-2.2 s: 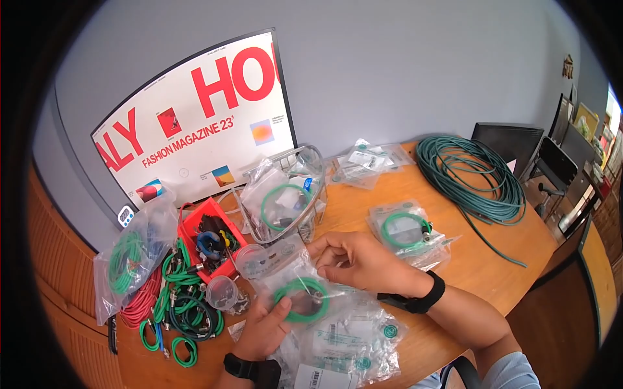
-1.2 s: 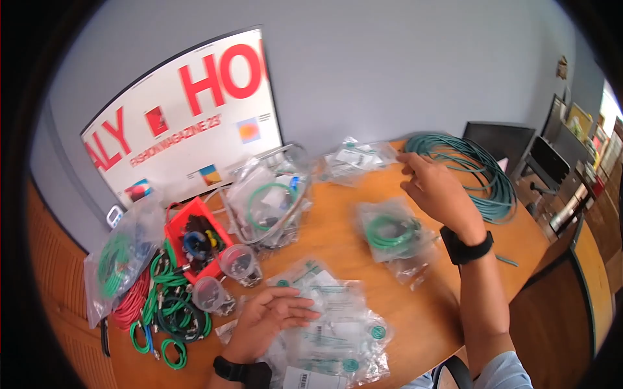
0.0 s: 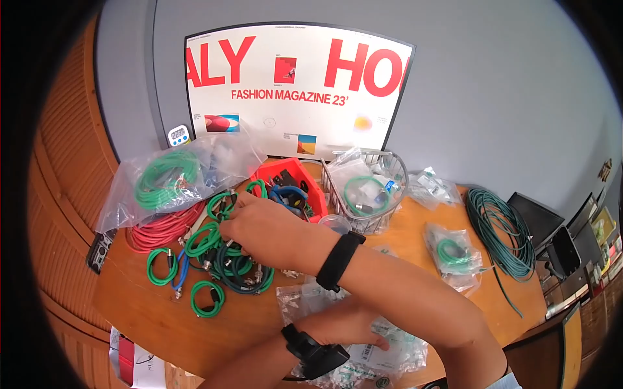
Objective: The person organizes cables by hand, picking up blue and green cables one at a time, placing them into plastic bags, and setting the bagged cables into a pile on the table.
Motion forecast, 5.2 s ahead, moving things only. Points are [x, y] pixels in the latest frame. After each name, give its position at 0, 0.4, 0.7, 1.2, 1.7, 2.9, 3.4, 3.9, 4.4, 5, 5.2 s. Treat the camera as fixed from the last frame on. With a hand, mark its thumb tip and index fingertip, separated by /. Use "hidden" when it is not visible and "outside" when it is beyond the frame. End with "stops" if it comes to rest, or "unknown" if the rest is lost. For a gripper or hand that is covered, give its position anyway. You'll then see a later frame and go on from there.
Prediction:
dark green coiled cable: [243, 272] [243, 272] [241, 277] [236, 288] [437, 228] [427, 266] [421, 267] [419, 259] [414, 275] [400, 271] [389, 268]
clear plastic bag with barcode label: hidden hidden hidden [350, 302] [381, 274] [385, 273] [380, 273] [380, 271] [380, 279] [373, 270] [370, 266]
left hand: [391, 341]/[404, 303] [388, 313]/[388, 296] [383, 309]/[387, 283] [369, 290]/[370, 257] [377, 279]/[369, 241] [366, 262]/[369, 255] [358, 260]/[365, 258] [357, 259]/[365, 261] [369, 267]/[371, 267] [373, 276]/[376, 260] [376, 275]/[375, 260]
right hand: [248, 246]/[235, 235] [238, 252]/[230, 241] [234, 298]/[230, 297] [259, 263]/[257, 256] [434, 210]/[418, 194] [430, 250]/[418, 249] [420, 257]/[416, 252] [421, 247]/[418, 246] [414, 259]/[411, 257] [400, 252]/[401, 252] [392, 248]/[392, 244]

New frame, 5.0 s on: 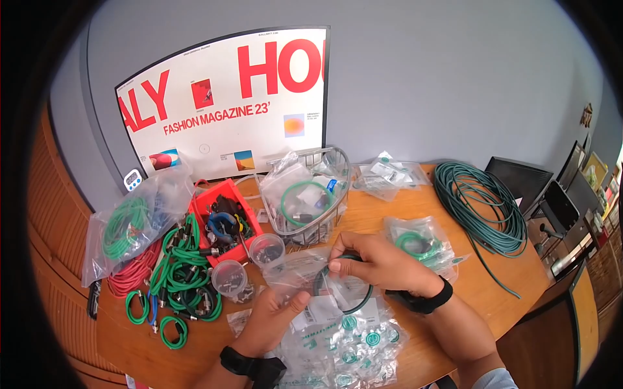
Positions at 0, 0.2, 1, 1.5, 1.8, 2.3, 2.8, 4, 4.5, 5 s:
dark green coiled cable: [344, 284] [331, 281] [310, 290] [320, 271] [312, 288] [318, 289] [324, 266] [421, 239] stops
clear plastic bag with barcode label: [307, 289] [304, 284] [300, 290] [310, 274] [307, 288] [312, 290] [323, 266] [418, 238] stops
left hand: [307, 295]/[312, 276] [308, 295]/[313, 276] [287, 280]/[302, 266] [279, 275]/[292, 263] [284, 279]/[294, 269] [287, 282]/[303, 267] [296, 285]/[307, 280] [322, 308]/[331, 303] [328, 318]/[333, 306] [328, 331]/[327, 316]
right hand: [332, 266]/[338, 263] [325, 262]/[328, 256] [329, 281]/[318, 267] [341, 259]/[339, 250] [330, 282]/[330, 269] [334, 286]/[325, 272] [343, 264]/[340, 251] [431, 221]/[434, 221] [403, 198]/[396, 182] [229, 250]/[221, 244]

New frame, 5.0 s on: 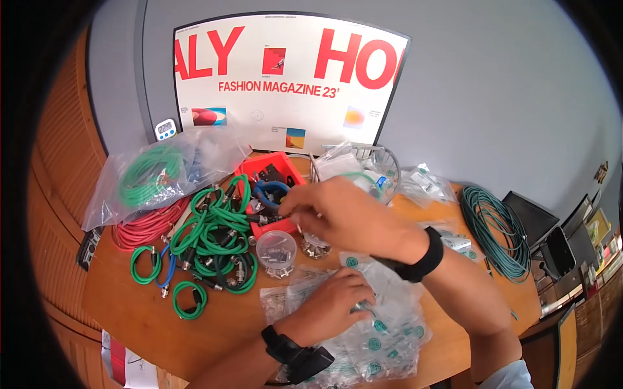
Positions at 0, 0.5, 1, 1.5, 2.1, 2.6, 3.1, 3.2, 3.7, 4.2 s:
clear plastic bag with green logo: [380, 292] [384, 278] [363, 251] [365, 267] [369, 266] [369, 262] [368, 264] [362, 279] [369, 284] [368, 277]
green coiled cable: [238, 194] [238, 194] [238, 194] [238, 194] [238, 194] [238, 194] [238, 194] [238, 194] [229, 195] [429, 267]
left hand: [367, 317]/[370, 302] [356, 267]/[356, 269] [351, 263]/[347, 246] [344, 256]/[349, 250] [333, 250]/[348, 254] [338, 250]/[357, 245] [333, 249]/[358, 244] [334, 251]/[356, 247] [338, 256]/[352, 249] [354, 267]/[360, 256]
right hand: [301, 218]/[292, 210] [418, 284]/[405, 236] [393, 273]/[391, 251] [382, 283]/[386, 239] [393, 302]/[390, 262] [387, 288]/[386, 286] [326, 187]/[322, 171] [260, 220]/[258, 200] [236, 187]/[235, 176] [440, 250]/[439, 246]

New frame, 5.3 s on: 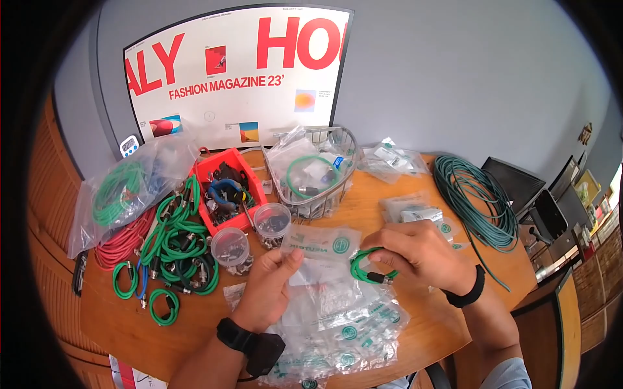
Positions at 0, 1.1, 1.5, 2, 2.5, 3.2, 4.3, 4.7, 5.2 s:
clear plastic bag with green logo: [323, 269] [320, 255] [316, 257] [299, 260] [311, 268] [399, 190] [397, 201] stops
green coiled cable: [375, 265] [328, 263] [318, 264] [298, 273] [312, 282] [398, 197] [396, 203] stops
clear plastic bag with green logo: hidden hidden hidden [370, 308] [370, 308] [370, 308] [350, 288] [365, 264] [345, 301]
left hand: [297, 252]/[312, 250] [289, 242]/[316, 239] [283, 244]/[323, 237] [289, 252]/[314, 246] [304, 264]/[323, 260] [338, 295]/[352, 277] [319, 271]/[327, 275] [310, 260]/[317, 258] [323, 274]/[323, 249]
right hand: [377, 259]/[374, 246] [350, 254]/[345, 239] [354, 260]/[350, 244] [356, 242]/[360, 219] [345, 276]/[342, 240] [412, 183]/[411, 174] [362, 277]/[361, 239] [395, 242]/[389, 213] [352, 256]/[359, 236]

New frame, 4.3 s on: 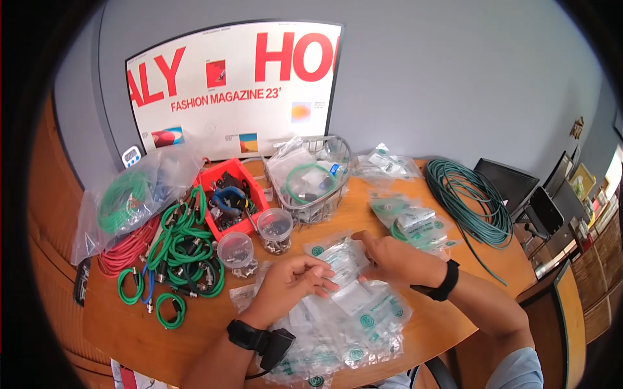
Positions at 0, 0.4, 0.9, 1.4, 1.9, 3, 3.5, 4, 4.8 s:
clear plastic bag with green logo: [350, 282] [363, 256] [344, 280] [332, 266] [328, 289] [336, 267] [331, 258] [320, 257] [318, 267]
green coiled cable: [196, 204] [196, 204] [196, 204] [196, 204] [195, 207] [378, 253] [357, 252] [352, 242] [354, 272]
left hand: [321, 270]/[328, 273] [312, 259]/[318, 257] [325, 271]/[324, 248] [306, 258]/[317, 258] [311, 259]/[326, 263] [311, 263]/[319, 260] [319, 267]/[318, 250] [324, 274]/[322, 244] [315, 263]/[317, 248]
right hand: [361, 275]/[358, 240] [391, 241]/[384, 213] [351, 253]/[356, 234] [361, 180]/[356, 176] [194, 205]/[197, 188] [363, 235]/[369, 220] [351, 247]/[351, 228] [346, 232]/[346, 211] [339, 252]/[337, 227]

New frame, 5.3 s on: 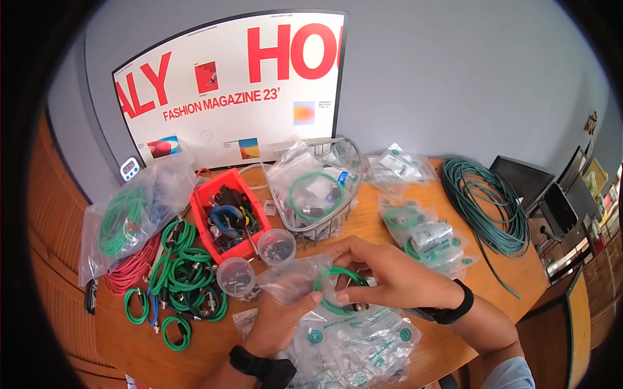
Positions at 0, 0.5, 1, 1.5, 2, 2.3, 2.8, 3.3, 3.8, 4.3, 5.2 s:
clear plastic bag with green logo: [310, 295] [316, 304] [313, 307] [301, 298] [328, 307] [325, 310] [338, 310] [395, 217] stops
green coiled cable: [342, 291] [329, 304] [313, 311] [303, 305] [324, 314] [322, 312] [334, 314] [388, 218] stops
clear plastic bag with white label: hidden [360, 274] [360, 274] [360, 274] [360, 274] [360, 274] [360, 274] [360, 274] [366, 298] [354, 321] [341, 349]
left hand: [322, 299]/[319, 266] [302, 281]/[319, 275] [275, 266]/[316, 262] [256, 261]/[306, 256] [300, 283]/[315, 276] [299, 281]/[311, 276] [307, 283]/[319, 271] [338, 321]/[346, 309] [338, 318]/[343, 312] [334, 310]/[333, 286] [330, 306]/[325, 301]
right hand: [338, 299]/[334, 257] [352, 308]/[342, 280] [336, 304]/[336, 298] [332, 318]/[320, 283] [345, 287]/[336, 242] [338, 326]/[325, 277] [346, 314]/[343, 288] [420, 197]/[423, 183] [380, 281]/[382, 256] [374, 290]/[380, 254] [364, 304]/[365, 280]

